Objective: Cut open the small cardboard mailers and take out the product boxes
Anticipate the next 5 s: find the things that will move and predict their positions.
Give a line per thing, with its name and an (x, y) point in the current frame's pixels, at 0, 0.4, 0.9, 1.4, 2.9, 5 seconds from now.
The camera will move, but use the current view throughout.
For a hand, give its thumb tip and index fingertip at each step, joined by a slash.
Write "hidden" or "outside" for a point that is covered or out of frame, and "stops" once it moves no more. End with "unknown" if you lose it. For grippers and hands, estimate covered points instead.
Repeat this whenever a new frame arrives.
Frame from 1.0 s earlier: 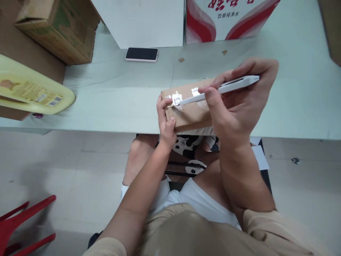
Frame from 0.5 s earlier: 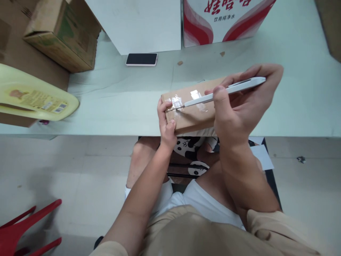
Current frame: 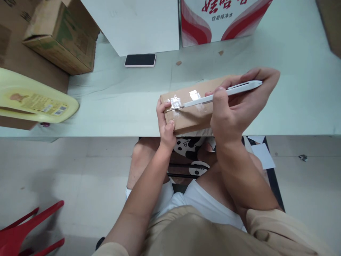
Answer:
small brown cardboard mailer: (198, 107) (199, 107) (204, 107) (196, 102) (178, 106) (82, 75)
white utility knife: (223, 93) (229, 93) (300, 62) (233, 76) (230, 92) (230, 92)
yellow snack box: hidden hidden hidden (191, 91) (186, 104) outside
left hand: (172, 123)/(170, 105) (172, 123)/(170, 104) (171, 122)/(170, 102) (165, 107)/(157, 92) (132, 121)/(146, 113) (72, 49)/(9, 3)
right hand: (216, 86)/(236, 79) (226, 87)/(251, 77) (298, 69)/(316, 70) (238, 87)/(242, 86) (250, 88)/(215, 105) (152, 103)/(153, 95)

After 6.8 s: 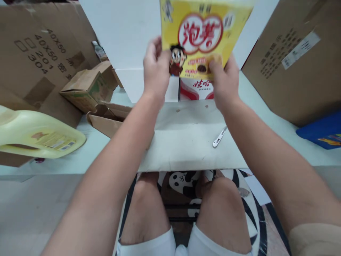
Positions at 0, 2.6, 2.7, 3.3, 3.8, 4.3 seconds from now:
small brown cardboard mailer: (113, 121) (208, 98) (220, 96) (254, 90) (241, 85) (241, 85)
yellow snack box: (201, 39) hidden (226, 88) (226, 88) hidden hidden
left hand: (167, 58)/(170, 44) (184, 141)/(185, 137) stops

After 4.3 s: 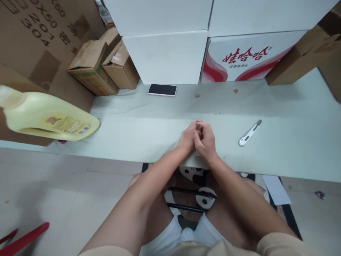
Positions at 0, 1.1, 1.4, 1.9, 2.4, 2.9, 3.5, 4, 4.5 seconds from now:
white utility knife: (250, 133) (250, 133) (250, 133) (255, 125) (251, 123) (306, 118) (283, 128) (291, 120) (288, 123)
small brown cardboard mailer: (123, 67) (128, 92) (130, 99) (215, 115) (217, 119) (200, 120) (200, 111) (205, 112) (207, 113)
right hand: (196, 132)/(194, 125) (185, 134)/(182, 127) (192, 134)/(190, 125) (238, 130)/(242, 124) (248, 130)/(243, 123) (295, 105)/(287, 111) (265, 119)/(263, 120) (253, 112)/(260, 123) (250, 115)/(261, 113)

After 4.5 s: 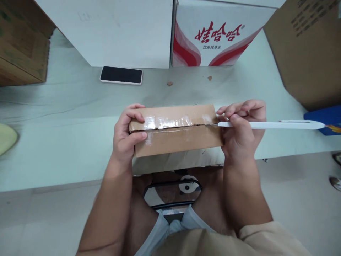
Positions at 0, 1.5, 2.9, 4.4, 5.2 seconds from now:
white utility knife: (269, 125) (205, 118) stops
small brown cardboard mailer: (177, 130) (166, 135) (165, 133) (20, 105) (20, 105)
white Super Meal chocolate box: hidden (164, 141) (161, 131) (177, 145) (181, 54)
left hand: (149, 135)/(140, 123) (126, 132)/(142, 137) (100, 152)/(103, 149) (135, 167)/(103, 120) (165, 90)/(159, 74)
right hand: (230, 115)/(241, 113) (221, 153)/(187, 149) (188, 147)/(188, 120) (211, 134)/(211, 115) (182, 88)/(190, 67)

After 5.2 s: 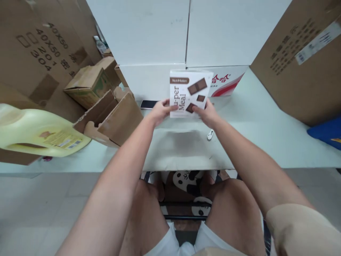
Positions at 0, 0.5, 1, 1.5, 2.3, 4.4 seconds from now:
small brown cardboard mailer: (109, 117) (109, 117) (109, 117) (109, 117) (109, 117) (242, 84)
white Super Meal chocolate box: (189, 92) (187, 90) (247, 110) (244, 99) (240, 86) hidden
left hand: (181, 109)/(178, 102) (180, 101)/(176, 101) (178, 133)/(181, 134) (183, 129)/(187, 130) (181, 130)/(185, 132) (182, 127)/(186, 129)
right hand: (190, 108)/(195, 98) (191, 104)/(199, 91) (255, 116)/(264, 115) unknown

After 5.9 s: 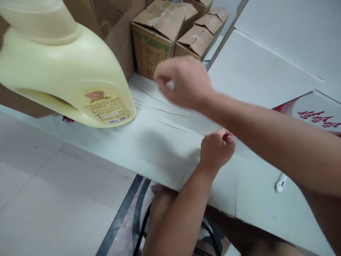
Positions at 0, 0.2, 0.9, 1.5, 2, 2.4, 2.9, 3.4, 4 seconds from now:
white utility knife: (281, 181) (281, 181) (281, 181) (281, 181) (281, 181) (293, 186) outside outside outside
small brown cardboard mailer: (193, 44) (191, 52) (191, 75) (270, 179) (271, 186) (269, 189) (279, 193) (292, 199) (289, 198)
left hand: (228, 140)/(232, 143) (224, 138)/(228, 141) (210, 127)/(214, 127) (263, 154)/(258, 149) (289, 177)/(278, 159) (290, 186)/(276, 165) (291, 189)/(278, 170) (307, 193)/(284, 174) (303, 195)/(287, 175)
right hand: (162, 85)/(162, 95) (181, 69)/(187, 51) (205, 100)/(203, 81) (324, 213)/(304, 184) (290, 187)/(282, 177) (298, 197)/(296, 186) outside outside outside

